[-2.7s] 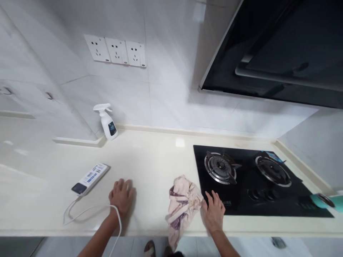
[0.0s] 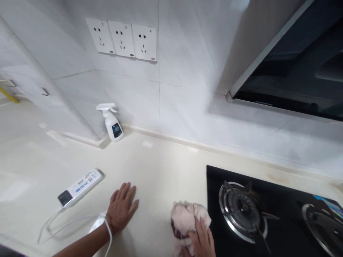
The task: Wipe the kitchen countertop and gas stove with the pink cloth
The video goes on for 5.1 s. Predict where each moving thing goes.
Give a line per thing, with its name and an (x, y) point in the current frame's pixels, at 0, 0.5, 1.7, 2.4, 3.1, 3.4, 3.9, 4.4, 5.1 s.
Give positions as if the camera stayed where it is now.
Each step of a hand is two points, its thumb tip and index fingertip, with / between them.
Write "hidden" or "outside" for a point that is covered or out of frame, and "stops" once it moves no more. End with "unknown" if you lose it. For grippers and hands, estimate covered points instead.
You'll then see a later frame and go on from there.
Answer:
pink cloth: (189, 225) (179, 154) (191, 175) (142, 182) (150, 193) (150, 193) (151, 199) (97, 239) (161, 186)
left hand: (136, 201)/(135, 188) (136, 202)/(135, 188) (136, 202)/(135, 188) (136, 202)/(133, 186) (136, 200)/(135, 186) (142, 198)/(141, 186) (163, 211)/(162, 194) (111, 246)/(115, 224) (171, 195)/(169, 183)
right hand: (185, 245)/(187, 234) (170, 157)/(178, 150) (186, 181)/(189, 174) (135, 198)/(134, 187) (201, 194)/(205, 186) (202, 193)/(209, 184) stops

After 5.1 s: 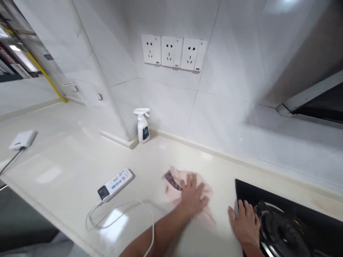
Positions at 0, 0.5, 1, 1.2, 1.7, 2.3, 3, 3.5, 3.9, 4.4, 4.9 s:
pink cloth: (186, 193) (166, 220) (163, 169) (189, 170) (199, 220) (158, 178) (161, 215) (168, 162) (210, 184) (203, 231) (193, 217)
left hand: (198, 204)/(196, 191) (176, 251)/(178, 220) (180, 171)/(175, 161) (200, 180)/(197, 170) (208, 249)/(213, 232) (171, 177)/(169, 167) (170, 230)/(173, 209) (182, 160)/(175, 152) (230, 200)/(226, 185) outside/(221, 251) (204, 232)/(204, 216)

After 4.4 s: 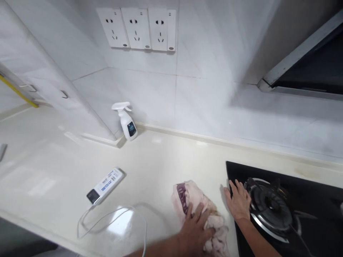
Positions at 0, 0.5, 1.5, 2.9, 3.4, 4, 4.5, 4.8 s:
pink cloth: (198, 214) (187, 204) (193, 174) (166, 153) (148, 222) (175, 213) (197, 205) (179, 224)
left hand: outside/(216, 229) (198, 216)/(197, 201) (201, 182)/(198, 169) (171, 151)/(167, 145) (148, 224)/(150, 206) unknown

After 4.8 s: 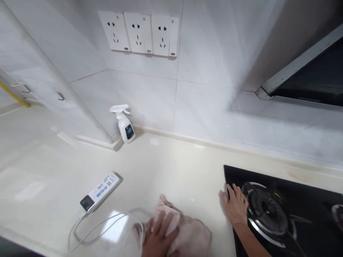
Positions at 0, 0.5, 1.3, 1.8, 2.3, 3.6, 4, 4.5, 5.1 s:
pink cloth: (177, 231) (168, 184) (197, 215) (191, 205) (217, 170) hidden (217, 171) (211, 163) (224, 158)
left hand: (175, 249)/(177, 227) (172, 182)/(170, 173) (163, 206)/(164, 192) (159, 205)/(161, 191) stops
right hand: (224, 193)/(228, 186) (224, 193)/(228, 186) (225, 193)/(228, 186) (180, 213)/(180, 196) (216, 162)/(216, 159) unknown

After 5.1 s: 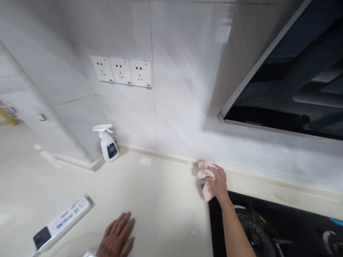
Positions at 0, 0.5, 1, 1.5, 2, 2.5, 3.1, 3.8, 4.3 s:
pink cloth: (207, 178) (213, 179) (165, 182) (189, 178) (192, 212) (197, 251) (202, 224) (206, 195) (203, 176)
right hand: (209, 176)/(207, 169) (207, 168)/(212, 170) (150, 186)/(155, 178) (183, 182)/(183, 171) (185, 221)/(185, 207) outside/(184, 250) (197, 223)/(195, 209) (198, 192)/(201, 183) (193, 175)/(198, 168)

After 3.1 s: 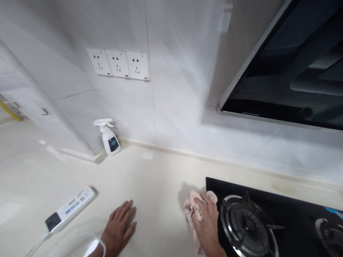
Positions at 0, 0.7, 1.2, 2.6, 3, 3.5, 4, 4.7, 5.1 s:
pink cloth: (199, 213) (204, 186) (201, 170) (197, 167) (154, 169) (175, 179) (173, 203) (185, 174) (195, 171)
right hand: (194, 212)/(193, 199) (196, 184)/(199, 176) (191, 168)/(196, 162) (188, 164)/(195, 161) (144, 175)/(147, 168) (168, 183)/(169, 177) (163, 221)/(164, 210) (181, 181)/(181, 175) (190, 177)/(192, 172)

